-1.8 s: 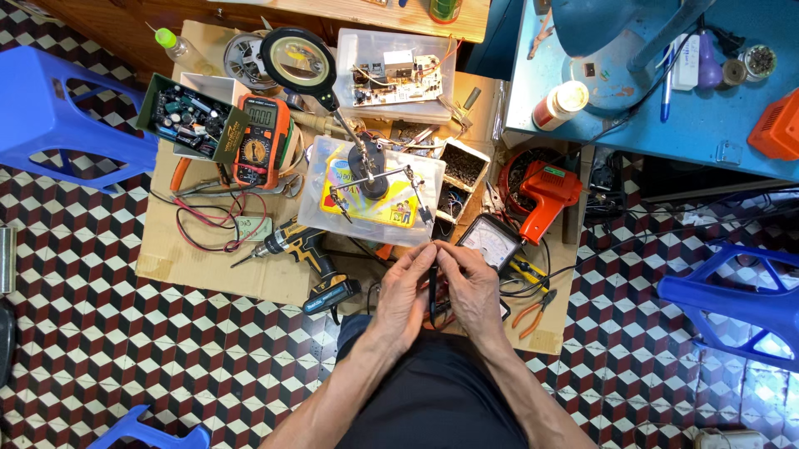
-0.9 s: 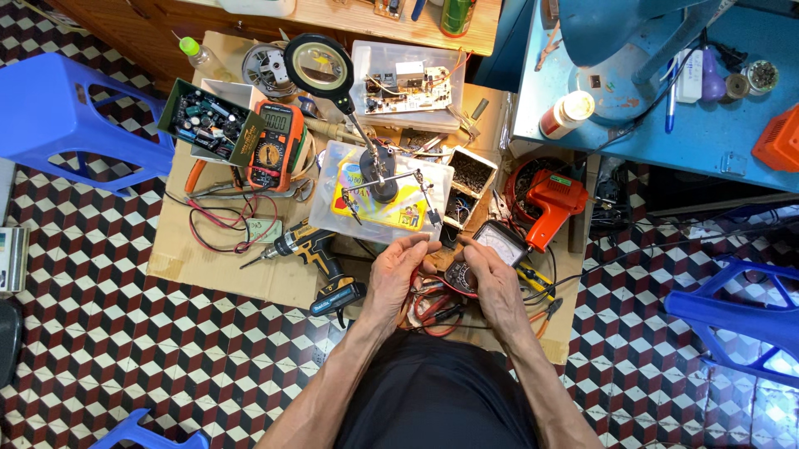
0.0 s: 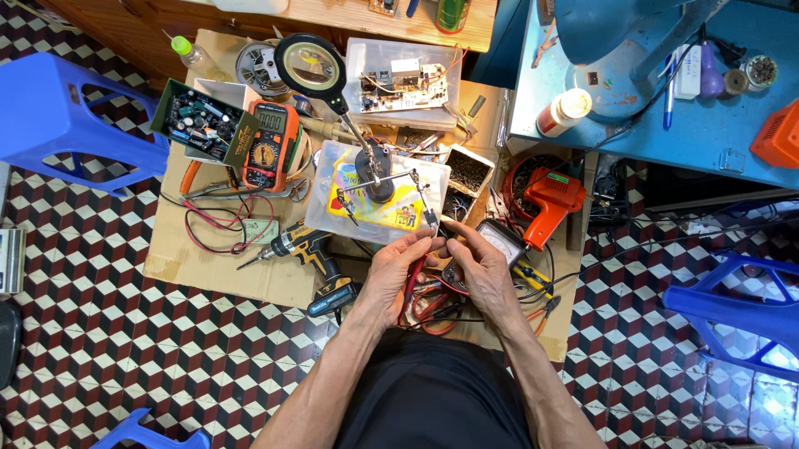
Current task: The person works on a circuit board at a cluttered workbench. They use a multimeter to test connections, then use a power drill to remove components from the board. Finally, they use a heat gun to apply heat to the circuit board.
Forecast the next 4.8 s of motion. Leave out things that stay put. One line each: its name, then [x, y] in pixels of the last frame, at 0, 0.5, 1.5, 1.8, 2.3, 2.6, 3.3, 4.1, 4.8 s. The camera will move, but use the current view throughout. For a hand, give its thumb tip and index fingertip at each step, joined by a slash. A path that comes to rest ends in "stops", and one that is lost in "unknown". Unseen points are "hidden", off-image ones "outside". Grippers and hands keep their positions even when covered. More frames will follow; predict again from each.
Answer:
red test probe: [413, 277] [411, 274] [410, 276] [409, 276] [408, 276] [410, 276] [411, 273] [412, 278] [449, 307]
black test probe: [448, 234] [445, 234] [444, 235] [443, 235] [442, 235] [442, 235] [442, 237] [448, 241] [467, 271]
left hand: [425, 241]/[431, 232] [424, 241]/[430, 231] [424, 241]/[430, 234] [425, 241]/[431, 234] [425, 242]/[432, 235] [426, 243]/[432, 235] [424, 243]/[430, 237] [427, 246]/[433, 239] [450, 278]/[454, 269]
right hand: [452, 245]/[445, 224] [448, 245]/[445, 223] [449, 246]/[446, 223] [448, 244]/[443, 222] [448, 245]/[443, 222] [448, 244]/[442, 223] [449, 244]/[442, 224] [454, 246]/[447, 224] [472, 273]/[470, 265]

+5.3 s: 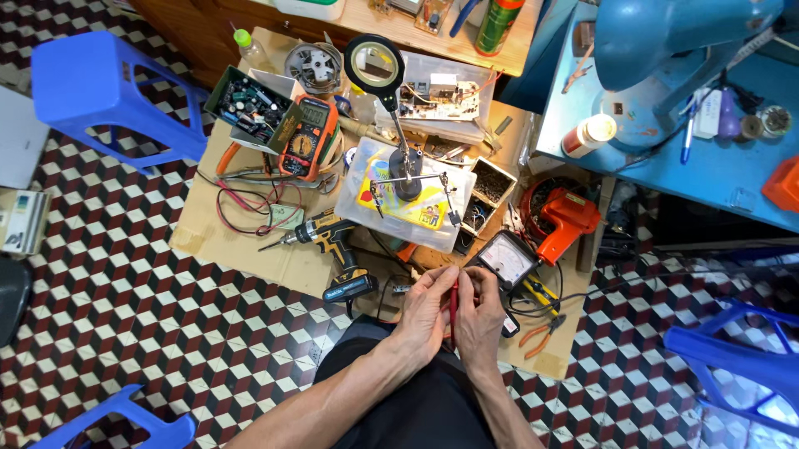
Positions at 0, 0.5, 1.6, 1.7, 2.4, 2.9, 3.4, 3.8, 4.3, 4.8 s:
red test probe: [453, 306] [476, 310] [486, 263] [483, 257] [482, 261] [469, 238] stops
black test probe: [470, 283] [464, 301] [445, 282] [444, 278] [443, 273] stops
left hand: [447, 272]/[449, 270] [461, 275]/[468, 264] [455, 246]/[460, 235] [452, 244]/[457, 232] [452, 238]/[456, 229] [454, 235]/[461, 229] stops
right hand: [462, 277]/[466, 271] [484, 307]/[496, 283] [490, 247]/[481, 235] [487, 246]/[479, 235] [486, 246]/[476, 234] [472, 241]/[467, 229] stops

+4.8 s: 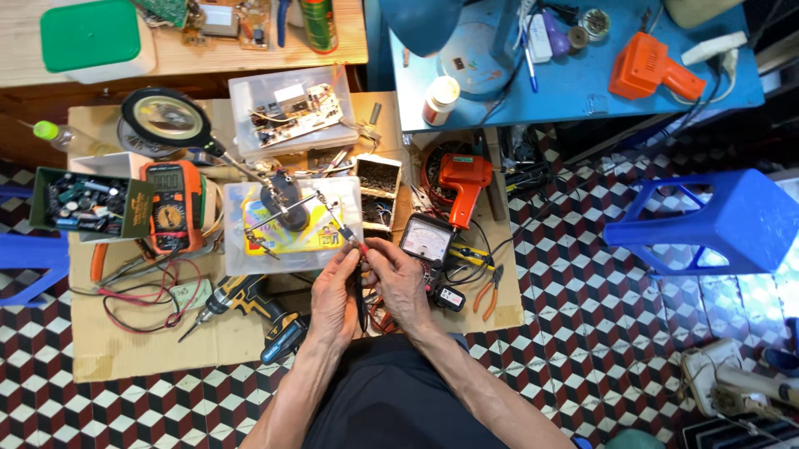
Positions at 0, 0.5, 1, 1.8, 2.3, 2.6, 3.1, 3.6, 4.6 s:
red test probe: [365, 251] [365, 250] [365, 250] [365, 255] [371, 254] [369, 254] [382, 300] [379, 251] hidden
black test probe: [358, 292] [358, 291] [357, 291] [359, 293] [363, 291] [364, 296] [377, 283] [401, 229] hidden
left hand: [351, 255]/[357, 241] [351, 255]/[356, 243] [351, 255]/[356, 243] [353, 256]/[359, 245] [356, 257]/[363, 245] [356, 257]/[364, 246] [362, 262]/[365, 254] [326, 251]/[331, 240] [332, 213]/[346, 224]
right hand: [371, 253]/[363, 242] [371, 252]/[364, 241] [371, 253]/[363, 243] [374, 254]/[365, 244] [377, 254]/[369, 244] [379, 255]/[370, 246] [384, 258]/[372, 273] [387, 233]/[397, 212] [350, 230]/[344, 236]

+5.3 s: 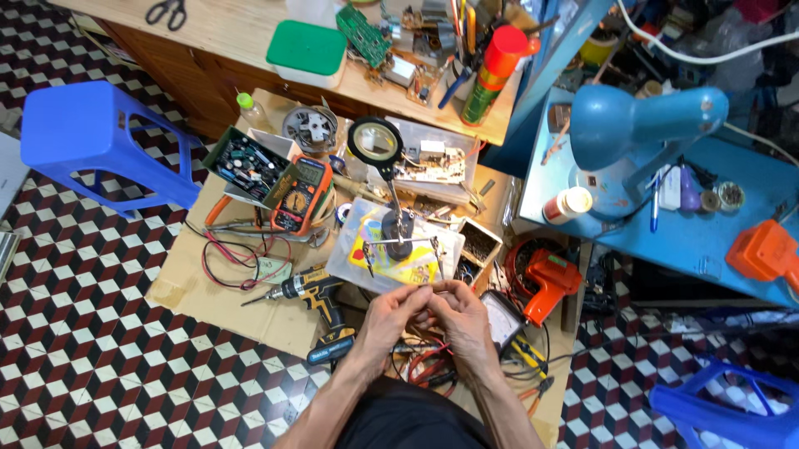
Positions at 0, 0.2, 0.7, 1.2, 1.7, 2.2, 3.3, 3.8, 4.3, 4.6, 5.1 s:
helping-hands magnifier stand: [397, 222] [381, 227] [435, 222] [758, 234] [693, 196] hidden [629, 199] stops
small black transistor: [431, 288] hidden hidden hidden [430, 325] [417, 330] [484, 346] [395, 295] [379, 281] [393, 278] [415, 313]
left hand: [421, 287]/[433, 292] [345, 279]/[359, 272] [346, 251]/[349, 246] [446, 298]/[446, 291] [435, 329]/[433, 326] [430, 342]/[420, 324] [301, 219]/[319, 229] [264, 300]/[280, 305] [252, 240]/[256, 240] [277, 214]/[296, 223] [410, 190]/[413, 146]
right hand: [432, 293]/[429, 287] [383, 262]/[380, 256] [440, 237]/[443, 228] [754, 214]/[734, 226] [695, 190]/[692, 192] [431, 336]/[424, 331] [489, 342]/[492, 337] [395, 282]/[396, 272] [377, 270]/[377, 260] [397, 268]/[392, 264] [424, 301]/[417, 299]

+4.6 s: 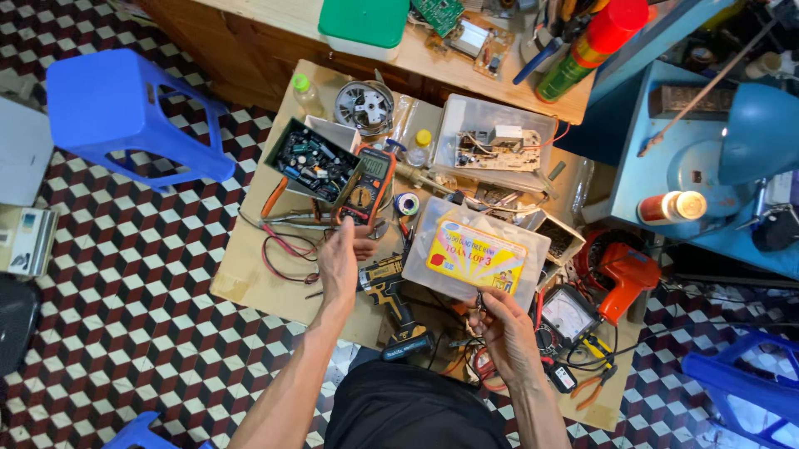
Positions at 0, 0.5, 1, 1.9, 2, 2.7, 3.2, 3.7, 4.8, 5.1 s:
small black transistor: [481, 301] [502, 333] [497, 338] [516, 345] [519, 344] [523, 309] [515, 315] [506, 321] [510, 327] [511, 328]
beige circuit board with heatsink: [498, 148] [509, 162] [504, 162] [520, 250] [502, 264] [486, 269] [481, 265] [485, 261] stops
left hand: [348, 222]/[366, 228] [492, 185]/[501, 132] [495, 176]/[503, 137] [498, 279]/[528, 218] [490, 289]/[516, 229] [482, 301]/[485, 233] [462, 299]/[462, 234] [459, 293]/[463, 245] [471, 300]/[459, 250] [470, 300]/[458, 251]
right hand: [491, 298]/[481, 288] [517, 331]/[505, 323] [512, 339]/[501, 331] [530, 345]/[518, 335] [533, 343]/[520, 332] [536, 304]/[525, 290] [525, 312]/[517, 296] [516, 318]/[509, 305] [520, 322]/[511, 309] [523, 325]/[513, 311]

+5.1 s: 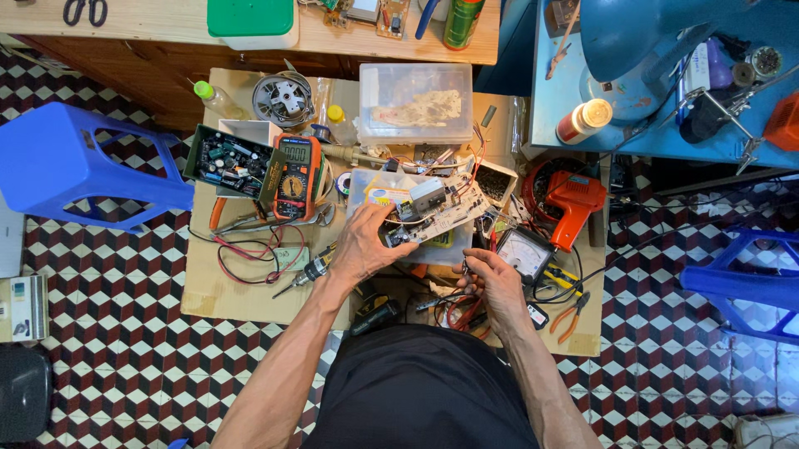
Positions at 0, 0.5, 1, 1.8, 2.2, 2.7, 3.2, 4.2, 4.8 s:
small black transistor: [466, 266] [542, 271] [528, 290] [450, 223] hidden hidden hidden hidden hidden
beige circuit board with heatsink: [434, 210] [420, 202] [412, 197] [406, 194] [409, 198] [466, 183] [473, 163] [466, 151] [375, 162]
left hand: [413, 248]/[390, 204] [403, 238]/[375, 198] [399, 236]/[368, 197] [395, 234]/[363, 197] [402, 237]/[366, 199] [452, 238]/[416, 188] [448, 136]/[471, 145] [493, 184]/[465, 125] [376, 168]/[381, 159]
right hand: [474, 260]/[467, 250] [550, 267]/[549, 256] [533, 289]/[533, 281] [452, 224]/[452, 216] [448, 208]/[437, 205] [491, 191]/[482, 183] [501, 158]/[487, 150] [475, 172]/[446, 157] [478, 184]/[448, 180]

